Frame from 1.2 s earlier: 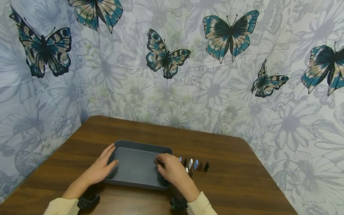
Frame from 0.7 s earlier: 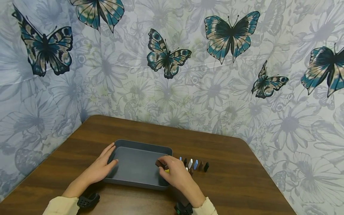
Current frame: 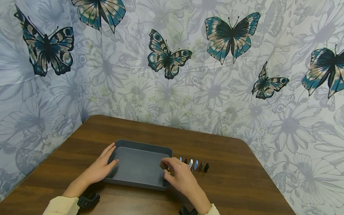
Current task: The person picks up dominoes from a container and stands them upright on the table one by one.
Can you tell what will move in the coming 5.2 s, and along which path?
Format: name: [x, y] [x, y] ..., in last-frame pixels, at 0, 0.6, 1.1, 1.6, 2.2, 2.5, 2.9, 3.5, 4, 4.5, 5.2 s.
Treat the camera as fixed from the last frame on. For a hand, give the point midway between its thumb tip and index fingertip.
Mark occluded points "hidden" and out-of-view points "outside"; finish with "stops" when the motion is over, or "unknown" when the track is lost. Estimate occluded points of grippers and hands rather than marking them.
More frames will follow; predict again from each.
brown domino: [163, 165] [171, 163] [178, 161] [187, 161] [195, 163] [199, 165] [200, 169] [197, 173] [197, 173] [197, 174] hidden
right hand: [162, 167] [168, 164] [176, 161] [185, 162] [194, 164] [198, 166] [199, 171] [197, 174] [198, 174] [197, 167] [185, 163]

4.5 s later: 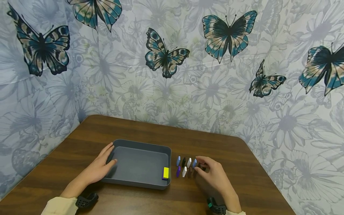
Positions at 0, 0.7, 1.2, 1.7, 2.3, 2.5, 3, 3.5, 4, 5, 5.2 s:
right hand: [196, 166] [184, 162] [172, 164] [161, 168] [160, 173] [161, 174] [161, 176] [158, 177] [159, 179] [161, 172] [163, 172]

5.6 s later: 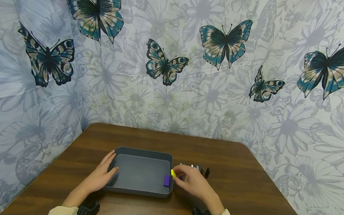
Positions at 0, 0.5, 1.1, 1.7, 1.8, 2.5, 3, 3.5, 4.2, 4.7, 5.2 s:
yellow domino: [173, 173] [183, 171] [194, 170] [202, 170] [203, 170] [205, 175] [205, 176] [204, 177] stops
right hand: [172, 178] [182, 175] [193, 175] [201, 174] [202, 175] [204, 178] [204, 180] [203, 179] [203, 180] [207, 174] [200, 169]

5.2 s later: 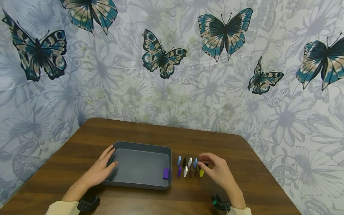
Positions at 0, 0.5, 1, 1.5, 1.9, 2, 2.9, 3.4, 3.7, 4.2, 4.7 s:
right hand: [199, 163] [186, 162] [172, 163] [164, 168] [160, 171] [160, 171] [159, 177] [156, 177] [156, 179] [159, 179] [155, 177]

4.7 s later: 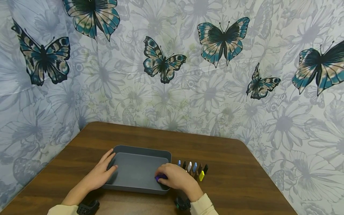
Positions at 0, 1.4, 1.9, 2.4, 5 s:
purple domino: [160, 177] [165, 169] [175, 167] [187, 165] [208, 176]
right hand: [156, 180] [164, 172] [174, 169] [188, 168] [207, 177]

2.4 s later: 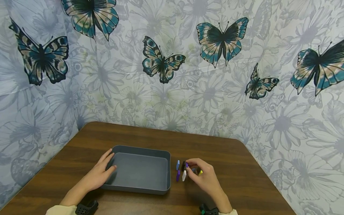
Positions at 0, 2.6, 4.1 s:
purple domino: [187, 165] [207, 176] [207, 175]
right hand: [187, 168] [206, 177] [207, 177]

